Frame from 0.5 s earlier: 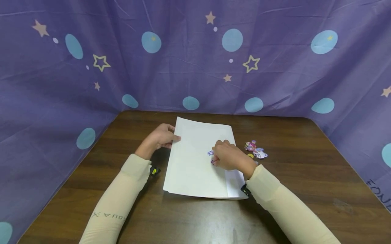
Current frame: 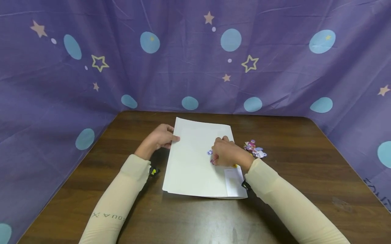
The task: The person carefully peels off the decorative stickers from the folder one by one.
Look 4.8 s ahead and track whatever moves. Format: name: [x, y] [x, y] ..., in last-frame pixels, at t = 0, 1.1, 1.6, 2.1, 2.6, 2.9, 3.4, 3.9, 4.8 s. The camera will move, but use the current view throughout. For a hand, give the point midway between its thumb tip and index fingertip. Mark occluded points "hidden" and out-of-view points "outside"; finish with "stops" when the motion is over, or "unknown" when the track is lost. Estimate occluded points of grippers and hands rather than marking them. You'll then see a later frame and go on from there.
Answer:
small purple and white sticker: [213, 161] [213, 159] [214, 158] [225, 154] [241, 151] [244, 152] [244, 153] hidden hidden
right hand: [212, 164] [210, 156] [211, 156] [224, 152] [241, 153] [242, 154] [243, 154] [236, 150] [225, 151]

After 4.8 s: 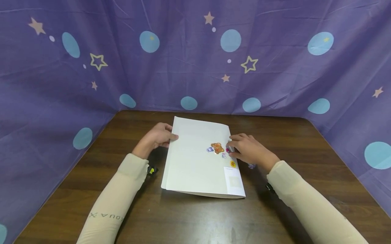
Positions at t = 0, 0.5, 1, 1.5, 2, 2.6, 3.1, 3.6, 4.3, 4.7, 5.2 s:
small bright pink sticker: [229, 150] [228, 151] [228, 151] [228, 151] [229, 151] [229, 151] [233, 151] [243, 152] [243, 152] [244, 152] hidden
right hand: [224, 151] [223, 152] [223, 151] [224, 150] [225, 149] [225, 149] [232, 150] [240, 153] [240, 151] [238, 150] [232, 157]

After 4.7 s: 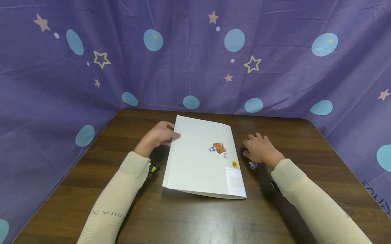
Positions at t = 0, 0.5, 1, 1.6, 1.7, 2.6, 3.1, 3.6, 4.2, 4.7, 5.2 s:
right hand: [240, 150] [234, 157] [229, 161] stops

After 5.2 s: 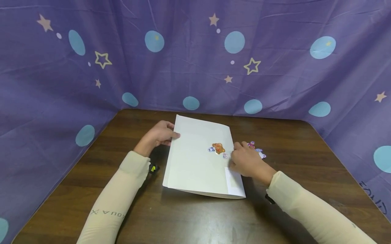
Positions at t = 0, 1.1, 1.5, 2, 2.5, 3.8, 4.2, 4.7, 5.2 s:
right hand: [230, 164] [243, 154] [241, 158] [239, 157] [229, 152] [220, 156] [222, 155] [220, 155] [218, 155]

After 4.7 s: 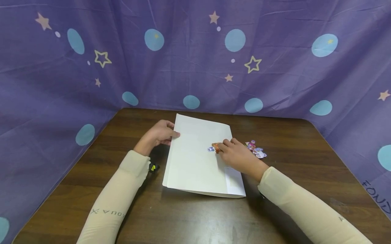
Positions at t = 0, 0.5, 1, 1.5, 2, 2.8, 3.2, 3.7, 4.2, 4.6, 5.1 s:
right hand: [220, 154] [218, 154] [220, 152] [221, 151] [220, 155] [220, 153] [221, 152] [222, 156] [223, 156] [224, 155] [231, 152]

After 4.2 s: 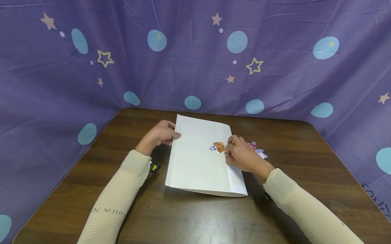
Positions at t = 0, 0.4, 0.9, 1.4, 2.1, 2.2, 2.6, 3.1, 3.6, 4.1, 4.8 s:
small pale lilac sticker: [227, 154] [227, 154] [234, 153] [245, 154] hidden hidden hidden hidden hidden hidden hidden
right hand: [225, 156] [225, 156] [232, 152] [241, 149] [243, 156] [243, 155] [232, 149] [217, 147] [209, 150] stops

